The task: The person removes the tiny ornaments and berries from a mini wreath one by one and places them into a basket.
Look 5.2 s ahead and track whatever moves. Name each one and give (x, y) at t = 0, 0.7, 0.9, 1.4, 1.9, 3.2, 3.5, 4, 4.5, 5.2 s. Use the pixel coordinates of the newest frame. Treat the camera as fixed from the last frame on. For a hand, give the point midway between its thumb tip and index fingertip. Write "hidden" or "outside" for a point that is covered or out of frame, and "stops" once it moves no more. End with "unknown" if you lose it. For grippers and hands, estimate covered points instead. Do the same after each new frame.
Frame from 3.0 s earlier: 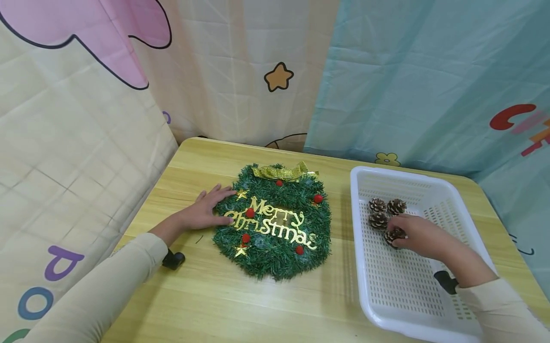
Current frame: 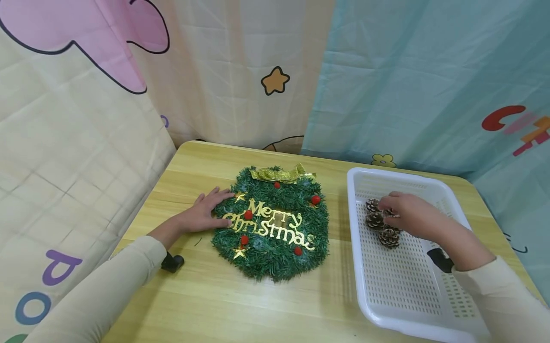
right hand: (380, 219) (349, 200) (340, 195) (319, 186) (310, 185) (316, 198) (316, 198) (316, 199) (315, 197) (322, 197)

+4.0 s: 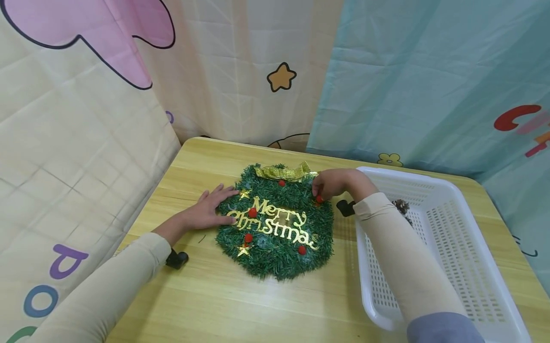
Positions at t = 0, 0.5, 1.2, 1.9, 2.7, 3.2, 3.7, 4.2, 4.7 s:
small red berry: (319, 199) (319, 195) (330, 196) (373, 218) (411, 242) (420, 245) (415, 246) stops
right hand: (321, 198) (320, 196) (328, 196) (372, 220) (408, 246) (419, 247) (413, 249) (413, 250) (412, 242)

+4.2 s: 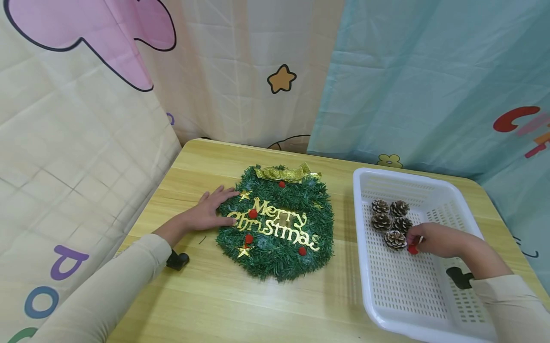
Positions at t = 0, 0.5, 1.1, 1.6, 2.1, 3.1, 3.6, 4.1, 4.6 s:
right hand: (413, 250) (412, 243) (382, 236) (347, 236) (318, 243) (294, 248) (300, 249) (306, 247) (305, 250)

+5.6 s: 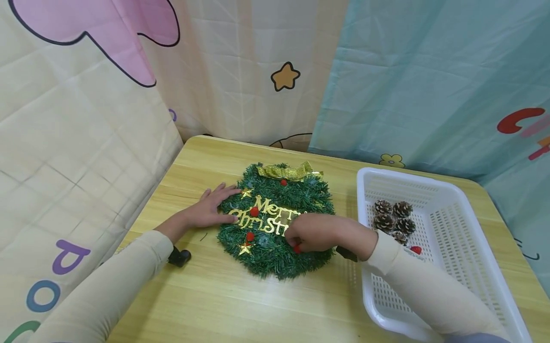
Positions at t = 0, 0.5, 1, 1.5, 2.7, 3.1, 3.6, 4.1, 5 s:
small red berry: (298, 249) (299, 245) (314, 237) (361, 232) (417, 254) (415, 257) (410, 260) stops
right hand: (299, 250) (299, 246) (318, 238) (363, 235) (420, 258) (417, 259) (416, 261) (399, 252) (328, 207)

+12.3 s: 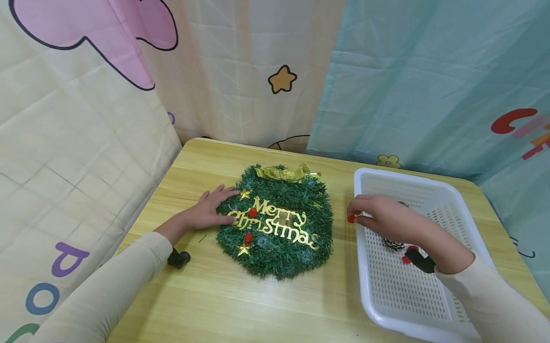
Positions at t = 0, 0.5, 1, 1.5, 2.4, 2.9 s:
small red berry: (352, 218) (365, 224) (388, 228) (404, 241) (417, 253) (418, 258)
right hand: (350, 223) (365, 227) (388, 233) (404, 244) (420, 256) (421, 258)

